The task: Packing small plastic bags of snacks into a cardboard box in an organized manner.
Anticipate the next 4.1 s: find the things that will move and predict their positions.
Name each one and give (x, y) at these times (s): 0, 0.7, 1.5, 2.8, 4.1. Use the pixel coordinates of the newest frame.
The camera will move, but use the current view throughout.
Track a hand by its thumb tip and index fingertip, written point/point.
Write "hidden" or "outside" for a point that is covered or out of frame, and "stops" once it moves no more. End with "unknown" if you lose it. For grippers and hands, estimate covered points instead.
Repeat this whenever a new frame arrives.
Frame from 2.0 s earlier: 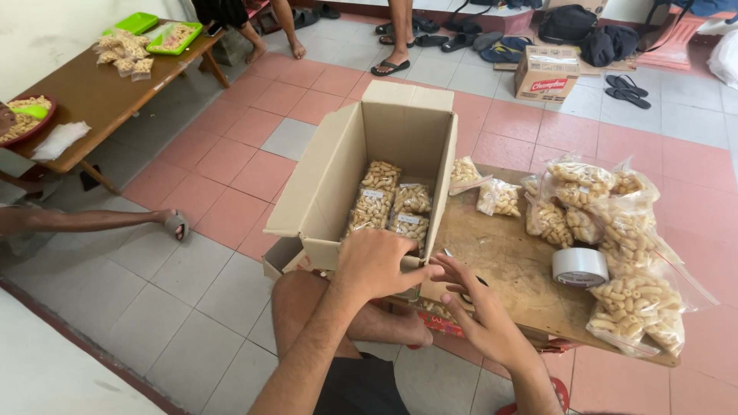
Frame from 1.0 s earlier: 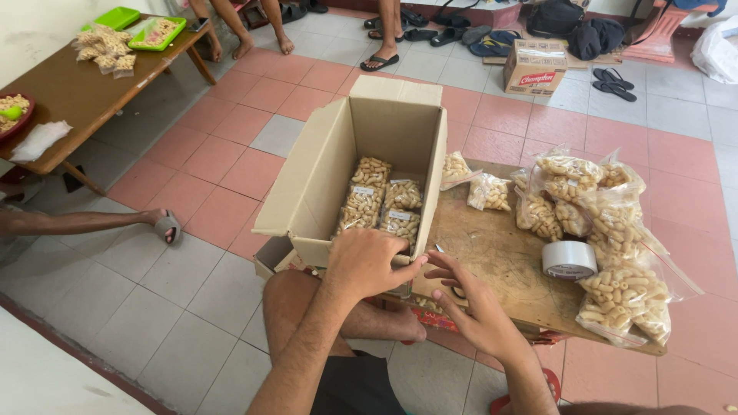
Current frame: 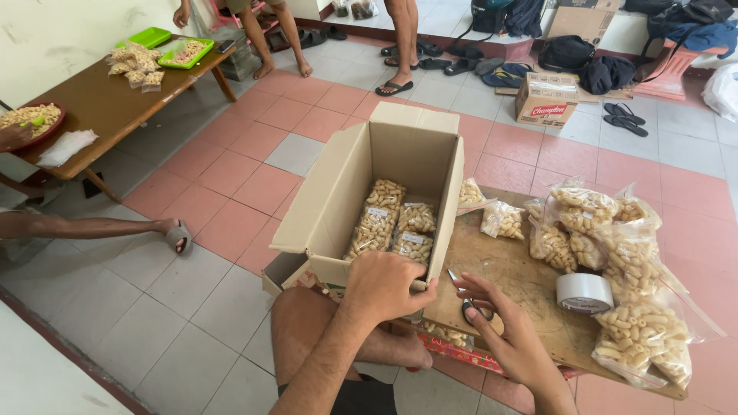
small clear bag of snacks: (503, 220) (503, 220) (503, 220) (504, 218) (519, 279)
left hand: (436, 280)/(407, 291) (434, 282)/(407, 292) (431, 290)/(408, 295) (433, 293)/(410, 296) (457, 279)/(444, 248)
right hand: (469, 309)/(459, 276) (467, 309)/(460, 278) (489, 297)/(481, 271) (482, 250)/(492, 230) (532, 291)/(539, 282)

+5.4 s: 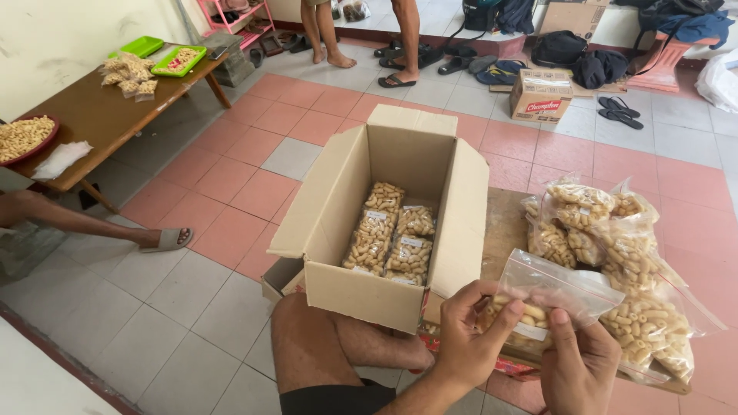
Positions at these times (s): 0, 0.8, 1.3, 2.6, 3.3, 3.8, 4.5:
left hand: (521, 303)/(519, 301) (520, 305)/(516, 310) (522, 307)/(516, 309) (516, 309)/(513, 310) (519, 310)/(516, 306) (514, 304)/(512, 310) (515, 305)/(514, 315)
right hand: (555, 309)/(537, 300) (563, 312)/(540, 303) (576, 314)/(550, 306) (570, 313)/(545, 305) (571, 313)/(540, 305) (569, 314)/(553, 305) (581, 316)/(567, 304)

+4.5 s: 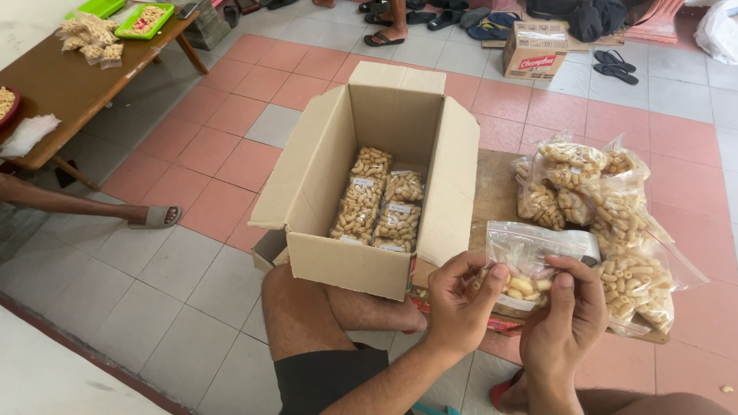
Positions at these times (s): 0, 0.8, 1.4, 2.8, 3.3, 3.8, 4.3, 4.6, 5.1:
small clear bag of snacks: (529, 270) (525, 270) (524, 271) (521, 271) (519, 271) (517, 271) (516, 270) (516, 270) (511, 268)
right hand: (568, 275)/(554, 263) (563, 272)/(549, 260) (563, 271)/(548, 258) (559, 270)/(545, 259) (556, 270)/(543, 258) (556, 271)/(542, 258) (555, 270)/(541, 257) (553, 270)/(542, 258) (534, 281)/(544, 249)

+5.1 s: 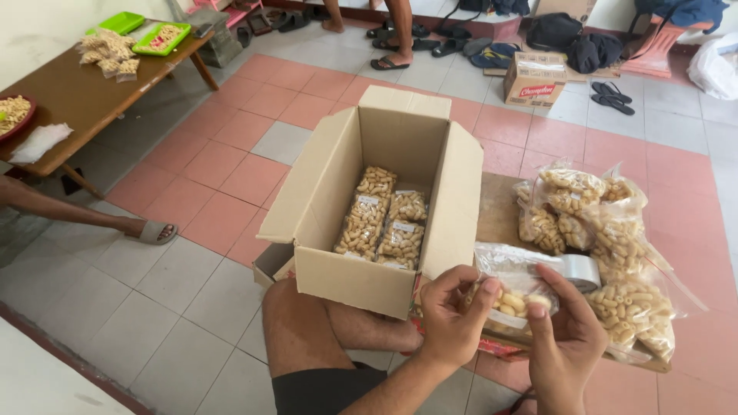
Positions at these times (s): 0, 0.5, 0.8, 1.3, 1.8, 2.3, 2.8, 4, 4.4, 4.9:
small clear bag of snacks: (512, 288) (511, 289) (511, 288) (509, 287) (508, 287) (495, 287) (495, 295) (511, 287) (446, 224) (405, 174)
left hand: (495, 280)/(496, 291) (493, 280)/(494, 289) (493, 279)/(492, 289) (490, 279)/(469, 272) (488, 280)/(467, 275) (470, 266)/(452, 266) (480, 282)/(460, 266) (507, 312)/(494, 263) (429, 239)/(420, 209) (397, 182)/(385, 178)
right hand: (534, 301)/(544, 270) (529, 300)/(541, 268) (530, 300)/(540, 268) (526, 299)/(538, 267) (524, 298)/(537, 267) (475, 319)/(509, 277) (487, 321)/(516, 295) (530, 301)/(537, 277) (558, 299)/(553, 268) (553, 289)/(542, 268)

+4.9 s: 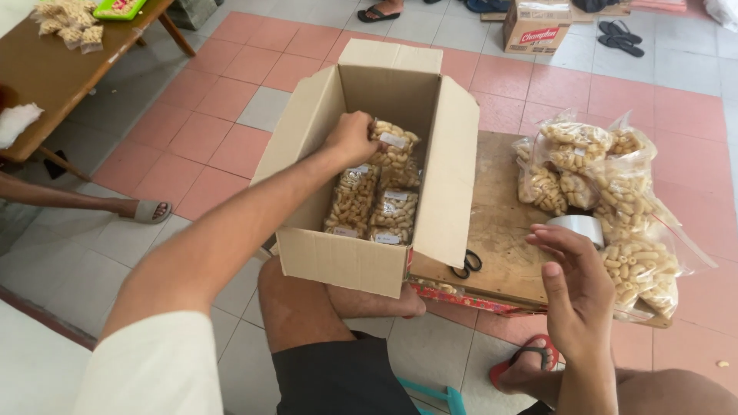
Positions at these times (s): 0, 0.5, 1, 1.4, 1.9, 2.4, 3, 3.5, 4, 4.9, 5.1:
small clear bag of snacks: (393, 138) (402, 142) (406, 148) (407, 150) (405, 162) (411, 163) (402, 155) stops
left hand: (385, 148)/(373, 144) (395, 142)/(384, 143) (403, 148)/(389, 144) (400, 141)/(398, 145) (390, 164)/(394, 162) (408, 172)/(411, 160) (406, 196)/(391, 201) (414, 210)/(408, 183) (408, 208)/(406, 191) (405, 204)/(401, 189) (405, 203)/(400, 188)
right hand: (551, 261)/(540, 238) (510, 247)/(496, 230) (510, 246)/(497, 229) (508, 251)/(496, 232) (513, 248)/(500, 231) (511, 248)/(498, 231) (529, 262)/(516, 242) (560, 269)/(554, 247) (629, 249)/(626, 239) (629, 263)/(665, 246) (635, 260)/(662, 255)

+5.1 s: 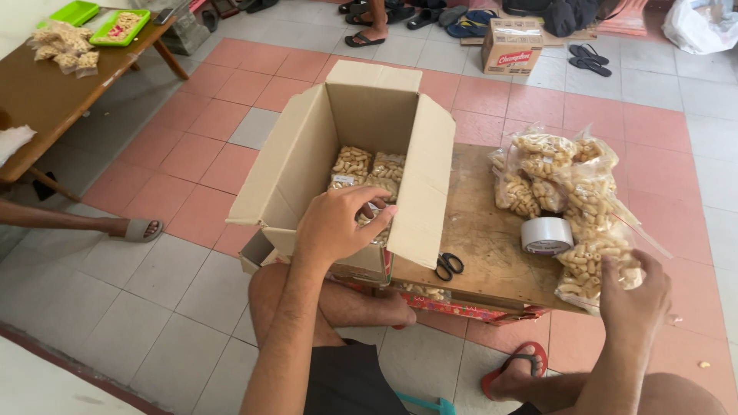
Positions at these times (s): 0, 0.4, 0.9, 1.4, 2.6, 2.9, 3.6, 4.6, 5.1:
small clear bag of snacks: (600, 261) (612, 256) (618, 252) (566, 254) (535, 266) (524, 280) (511, 268) (527, 278) (528, 276)
left hand: (392, 209)/(388, 196) (392, 208)/(389, 196) (391, 207)/(388, 200) (391, 207)/(387, 200) (377, 214)/(384, 223) (479, 283)/(463, 226) (502, 281)/(493, 254) (498, 269)/(493, 282) (496, 271)/(489, 286)
right hand: (607, 258)/(631, 253) (633, 251)/(655, 247) (599, 251)/(671, 233) (560, 251)/(582, 225) (532, 267)/(530, 246) (536, 273)/(532, 251) (534, 268)/(516, 267) (562, 271)/(551, 287) (565, 275)/(569, 275)

